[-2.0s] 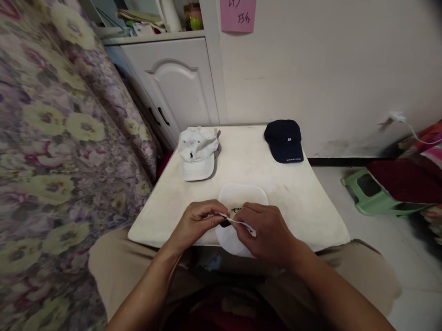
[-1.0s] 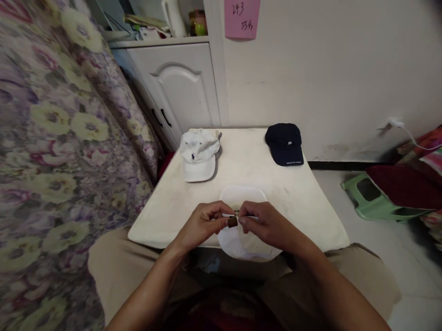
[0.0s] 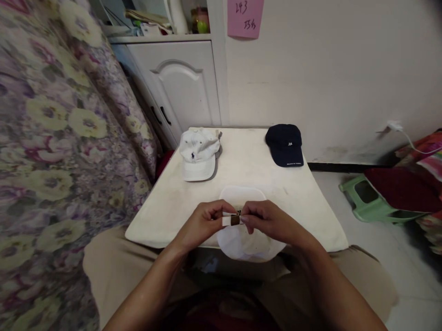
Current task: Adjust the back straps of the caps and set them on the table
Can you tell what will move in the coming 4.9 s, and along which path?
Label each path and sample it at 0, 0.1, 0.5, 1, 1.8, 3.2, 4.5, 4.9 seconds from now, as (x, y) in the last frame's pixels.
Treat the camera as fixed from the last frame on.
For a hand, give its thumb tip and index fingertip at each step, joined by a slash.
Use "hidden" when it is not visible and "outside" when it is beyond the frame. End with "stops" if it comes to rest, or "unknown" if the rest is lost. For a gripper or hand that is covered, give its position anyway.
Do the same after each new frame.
left hand: (237, 221)/(236, 220) (235, 221)/(235, 219) (233, 220)/(233, 219) (237, 217)/(230, 221) (241, 222)/(234, 226) (240, 222)/(234, 225) (242, 216)/(234, 232) (238, 221)/(232, 226)
right hand: (243, 220)/(248, 231) (243, 219)/(248, 230) (248, 217)/(252, 226) (252, 217)/(254, 225) (246, 220)/(247, 224) (249, 221)/(255, 226) (243, 226)/(245, 225) (253, 223)/(250, 221)

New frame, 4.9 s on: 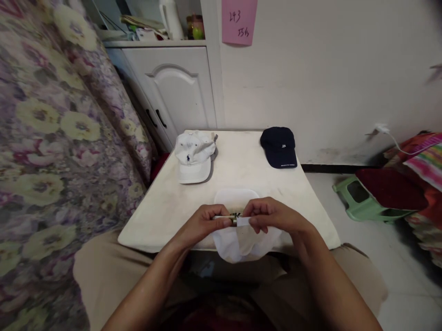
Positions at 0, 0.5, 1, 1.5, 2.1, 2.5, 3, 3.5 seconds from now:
white CK cap: (243, 229) (241, 227) (245, 229) (250, 234) (258, 253) (260, 256) (256, 243) (247, 227)
left hand: (232, 222)/(227, 227) (230, 221)/(227, 228) (230, 224)/(226, 226) (235, 224)/(234, 228) (227, 209)/(231, 211) (214, 213)/(216, 218) (222, 194)/(226, 203) (214, 189)/(229, 188)
right hand: (247, 224)/(244, 221) (257, 232)/(247, 222) (262, 212)/(256, 208) (268, 209)/(261, 205) (290, 208)/(279, 207) (295, 197)/(286, 202) (285, 194)/(273, 196) (267, 181)/(256, 186)

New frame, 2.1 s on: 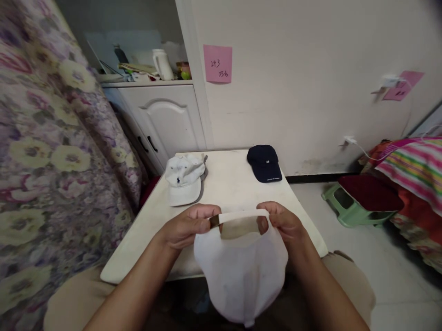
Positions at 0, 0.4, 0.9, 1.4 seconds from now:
white CK cap: (242, 267) (242, 269) (242, 258) (236, 245)
left hand: (211, 227)/(217, 229) (200, 232)/(204, 238) (210, 214)/(214, 223) (204, 210)/(218, 207)
right hand: (268, 220)/(261, 221) (268, 211)/(264, 215) (264, 208)/(255, 211) (252, 197)/(243, 203)

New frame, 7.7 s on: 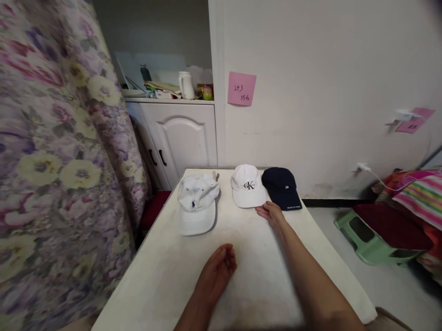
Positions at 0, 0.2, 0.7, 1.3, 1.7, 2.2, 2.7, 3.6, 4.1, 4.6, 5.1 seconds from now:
pale blue polo cap: (198, 203) (198, 203) (198, 203) (198, 203) (198, 203) (198, 203) (198, 203) (203, 203) (203, 193) (249, 212) (279, 267)
left hand: (227, 250)/(229, 247) (228, 249)/(229, 247) (228, 251)/(230, 247) (198, 249)/(197, 238) (199, 249)/(199, 239) (194, 244)/(193, 233) (192, 250)/(191, 239) (187, 236)/(186, 230) (187, 206)/(186, 196) (231, 243)/(227, 223) (246, 270)/(247, 258)

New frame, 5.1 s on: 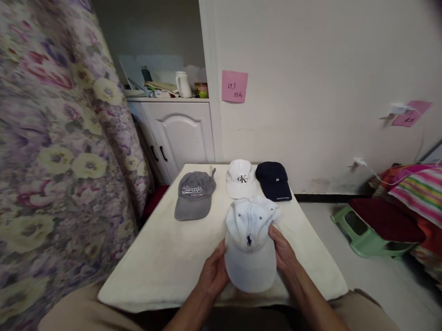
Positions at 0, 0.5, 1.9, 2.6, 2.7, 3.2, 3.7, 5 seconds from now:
pale blue polo cap: (251, 242) (246, 257) (256, 263) (251, 281) (249, 282) (243, 282) (244, 278) (245, 267)
left hand: (228, 248)/(230, 239) (220, 238)/(225, 233) (214, 238)/(229, 221) (219, 254)/(222, 248) (216, 247)/(222, 240) (212, 240)/(216, 233) (216, 255)/(218, 253) (226, 256)/(224, 262)

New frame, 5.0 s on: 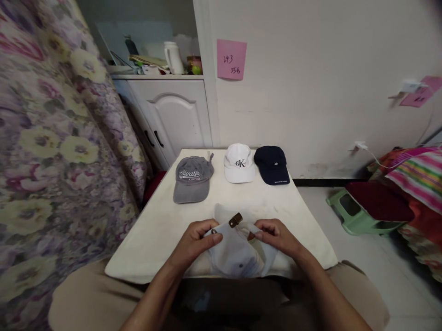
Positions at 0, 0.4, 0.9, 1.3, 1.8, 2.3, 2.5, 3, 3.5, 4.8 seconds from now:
pale blue polo cap: (240, 245) (237, 263) (245, 248) (243, 247) (231, 244) (229, 235) (230, 243) (231, 263) (234, 271) (241, 282)
left hand: (221, 235)/(219, 240) (198, 227)/(203, 225) (215, 208)/(215, 206) (218, 199)/(215, 202) (204, 195)/(201, 197) (198, 200)/(195, 200) (200, 204)/(199, 207) (211, 220)/(206, 227) (217, 231)/(211, 237) (235, 242)/(232, 248)
right hand: (254, 235)/(253, 239) (285, 208)/(280, 207) (281, 191)/(276, 193) (285, 212)/(272, 198) (269, 236)/(249, 221) (259, 234)/(254, 229) (264, 247)/(257, 242) (263, 244)/(243, 237) (256, 235)/(249, 232) (237, 242)/(237, 235)

